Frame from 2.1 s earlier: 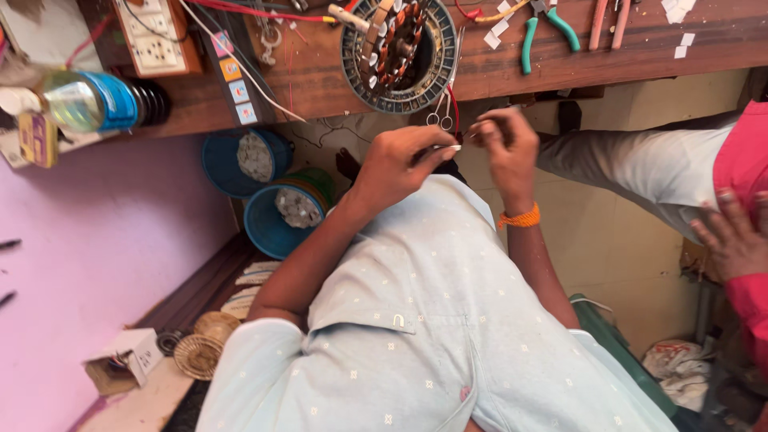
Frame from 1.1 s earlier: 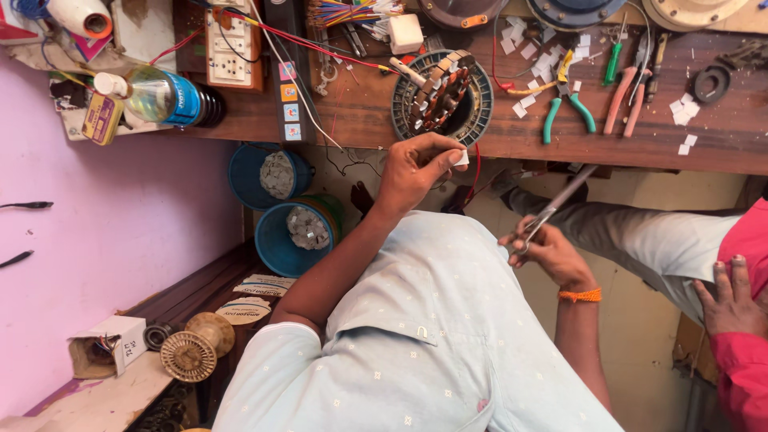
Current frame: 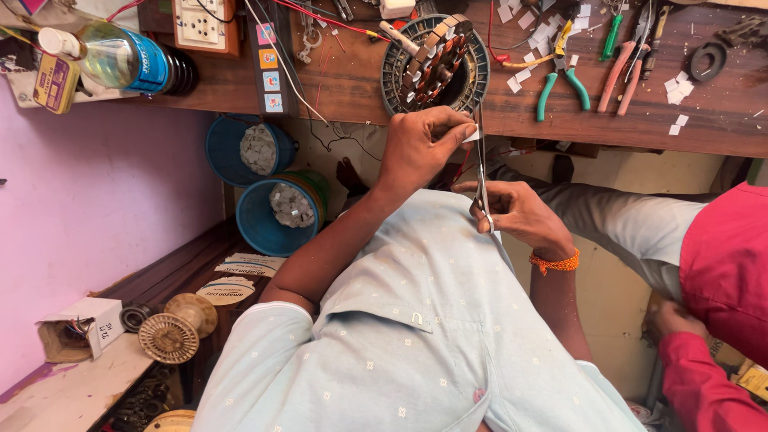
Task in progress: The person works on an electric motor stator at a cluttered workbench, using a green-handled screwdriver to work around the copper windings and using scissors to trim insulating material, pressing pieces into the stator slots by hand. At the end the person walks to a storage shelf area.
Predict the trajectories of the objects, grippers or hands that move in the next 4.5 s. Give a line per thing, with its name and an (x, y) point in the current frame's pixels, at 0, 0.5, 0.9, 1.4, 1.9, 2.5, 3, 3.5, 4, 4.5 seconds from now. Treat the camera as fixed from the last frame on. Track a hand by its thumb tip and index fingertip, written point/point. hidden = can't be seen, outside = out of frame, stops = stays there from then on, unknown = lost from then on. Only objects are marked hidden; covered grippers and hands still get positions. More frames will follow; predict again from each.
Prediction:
metal scissors: (482, 174) (485, 169) (486, 169) (494, 120) (481, 98) stops
small white insulation piece: (473, 134) (473, 130) (474, 132) (454, 137) (438, 139) (450, 147) (447, 134) (463, 133) (482, 121) (481, 83)
left hand: (470, 127)/(470, 123) (472, 121)/(473, 118) (475, 123)/(476, 123) (445, 137)/(450, 126) (431, 137)/(429, 140) (443, 152)/(450, 133) (445, 138)/(437, 136) (463, 143)/(455, 147) (449, 13)/outside (442, 61)/(430, 31)
right hand: (474, 232)/(458, 191) (475, 227)/(464, 197) (477, 223)/(471, 204) (490, 147)/(508, 128) (464, 144)/(461, 128) (455, 138)/(455, 135) (461, 138)/(465, 136) (471, 152)/(483, 143) (492, 123)/(487, 124) (488, 87)/(483, 89)

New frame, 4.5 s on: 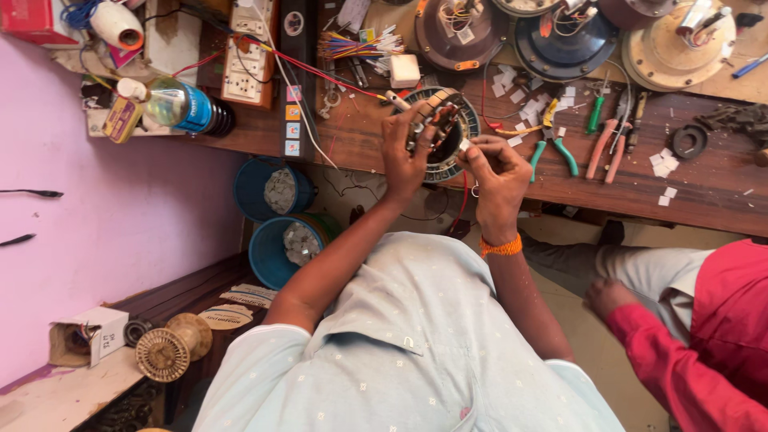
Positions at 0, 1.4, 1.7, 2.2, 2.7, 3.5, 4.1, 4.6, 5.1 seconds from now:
small white insulation piece: (466, 145) hidden (435, 108) hidden hidden hidden hidden hidden hidden
left hand: (434, 125)/(424, 102) (435, 126)/(427, 89) (439, 126)/(420, 91) (437, 105)/(422, 88) (438, 103)/(416, 109) (426, 112)/(413, 99) (429, 95)/(408, 68) (422, 113)/(413, 94) (390, 136)/(364, 98)
right hand: (471, 149)/(467, 150) (432, 112)/(437, 109) (442, 136)/(437, 117) (459, 145)/(450, 136) (473, 138)/(465, 126) (490, 139)/(484, 126) (522, 172)/(518, 161) (538, 194)/(535, 186) (514, 150)/(518, 145)

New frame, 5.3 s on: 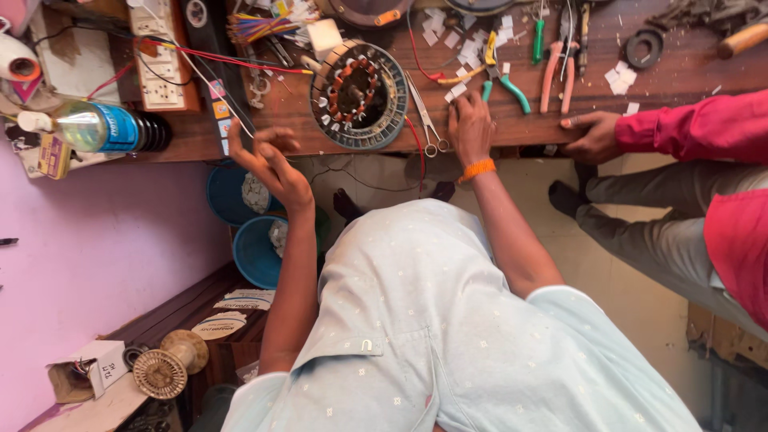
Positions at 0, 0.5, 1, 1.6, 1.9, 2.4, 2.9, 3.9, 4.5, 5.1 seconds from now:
metal scissors: (425, 118) (425, 118) (425, 118) (425, 115) (433, 121) (463, 161) (404, 177) (414, 169) (414, 111) (414, 111)
small white insulation piece: (450, 97) (458, 134) (435, 148) (392, 138) (368, 132) (368, 125) (380, 139) (393, 141) (385, 157) (397, 158)
left hand: (260, 146)/(236, 118) (375, 160)/(362, 141) (434, 151)/(438, 140) (391, 138)/(390, 130) (373, 126)/(372, 108) (369, 123)/(374, 111) (385, 131)/(389, 130) (398, 130)/(402, 133) (388, 152)/(387, 153) (397, 152)/(398, 153)
right hand: (451, 106)/(455, 96) (467, 144)/(467, 126) (447, 148)/(449, 128) (425, 133)/(437, 114) (434, 142)/(457, 99) (453, 204)/(446, 171) (409, 232)/(394, 198) (417, 214)/(414, 204) (444, 108)/(450, 98) (412, 151)/(413, 147)

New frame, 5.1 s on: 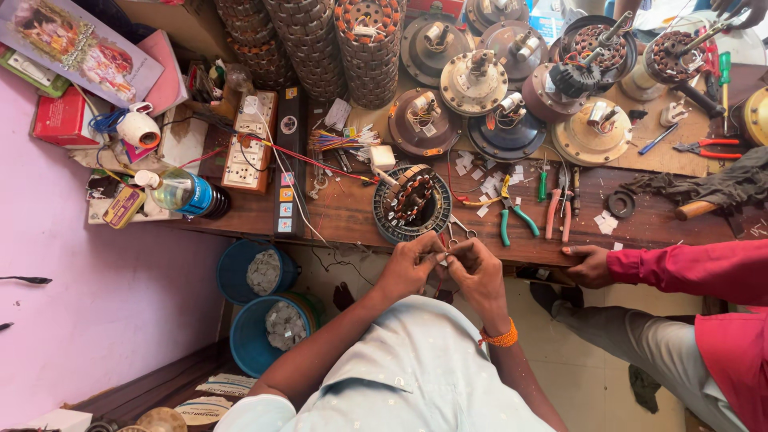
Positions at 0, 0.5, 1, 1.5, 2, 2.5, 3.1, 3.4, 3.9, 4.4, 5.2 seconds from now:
small white insulation piece: (443, 260) (435, 265) (439, 260) (407, 191) hidden hidden hidden hidden hidden hidden hidden
small white insulation piece: (482, 211) (482, 211) (482, 211) (482, 211) (482, 211) (482, 211) (482, 211) (482, 211) (480, 218) (451, 267) (427, 245)
left hand: (440, 256)/(440, 257) (430, 268)/(422, 266) (432, 265)/(430, 263) (406, 207)/(400, 178) (400, 207)/(402, 177) (421, 188)/(405, 182) (428, 186)/(415, 167) (411, 198)/(403, 182) (389, 232)/(391, 226) (443, 276)/(448, 268) (425, 245)/(430, 241)
right hand: (450, 258)/(451, 255) (439, 266)/(441, 262) (442, 262)/(445, 261) (414, 189)/(414, 190) (408, 195)/(412, 194) (442, 215)/(432, 202) (483, 223)/(479, 216) (492, 228)/(489, 224) (483, 212)/(490, 210) (481, 254)/(476, 254) (468, 267)/(485, 246)

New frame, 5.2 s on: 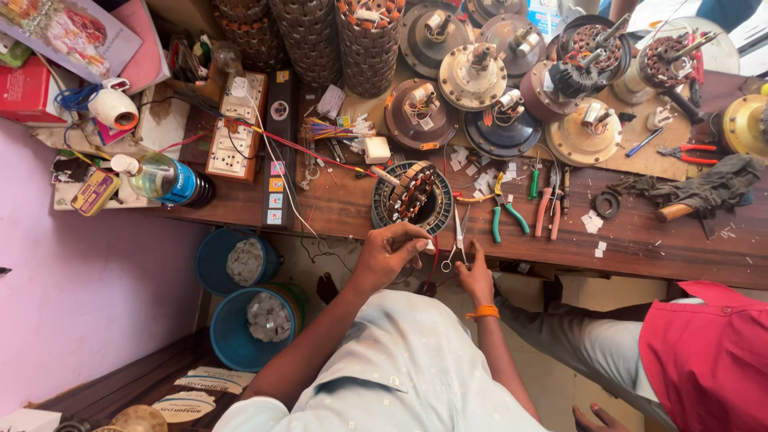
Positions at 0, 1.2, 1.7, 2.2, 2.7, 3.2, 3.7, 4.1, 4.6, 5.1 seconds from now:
metal scissors: (458, 238) (478, 235) (478, 263) (466, 279) (463, 270) (466, 257) (455, 225) (451, 216) stops
small white insulation piece: (430, 246) (435, 258) (454, 236) (470, 245) (466, 241) (460, 240) (455, 255) (491, 270) (491, 341) (428, 356)
left hand: (423, 243)/(427, 239) (437, 250)/(440, 244) (446, 225)/(448, 218) (456, 238)/(458, 237) (455, 232)/(457, 231) (457, 232)/(456, 234) (440, 253)/(438, 250) (462, 259)/(461, 259) (482, 339)/(488, 322) (435, 332)/(433, 329)
right hand: (457, 263)/(475, 242) (463, 272)/(457, 258) (465, 316)/(449, 277) (454, 336)/(435, 293) (453, 327)/(441, 289) (455, 306)/(456, 298) (461, 245)/(466, 238) (476, 265)/(470, 253) (483, 325)/(487, 324) (496, 335)/(485, 329)

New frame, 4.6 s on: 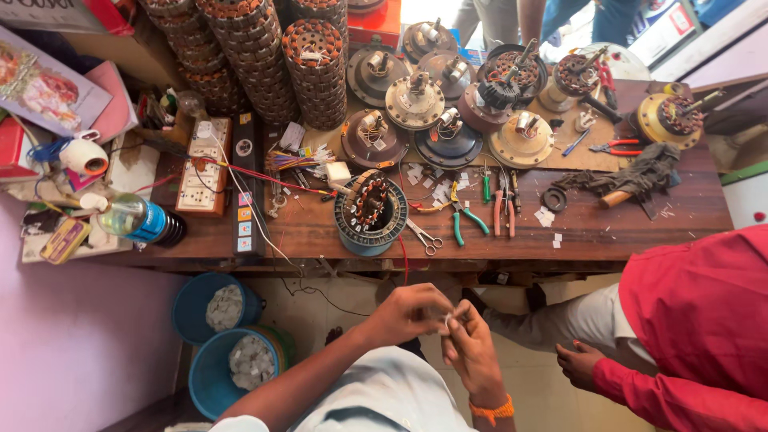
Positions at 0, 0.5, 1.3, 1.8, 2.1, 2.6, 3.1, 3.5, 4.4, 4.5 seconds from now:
small white insulation piece: (448, 319) (399, 333) (293, 227) (361, 235) hidden hidden hidden hidden hidden hidden
coil of black wire: hidden hidden hidden hidden hidden (497, 97) (484, 177) (449, 193) (479, 189) (475, 189)
left hand: (446, 327)/(450, 309) (398, 322)/(397, 321) (290, 228)/(276, 219) (352, 233)/(361, 234) (361, 228)/(370, 230) (416, 178)/(428, 167) (456, 196)/(467, 193) (438, 201)/(442, 204) (457, 217)/(457, 213) (456, 216)/(457, 214)
right hand: (451, 319)/(455, 319) (458, 320)/(448, 317) outside outside unknown

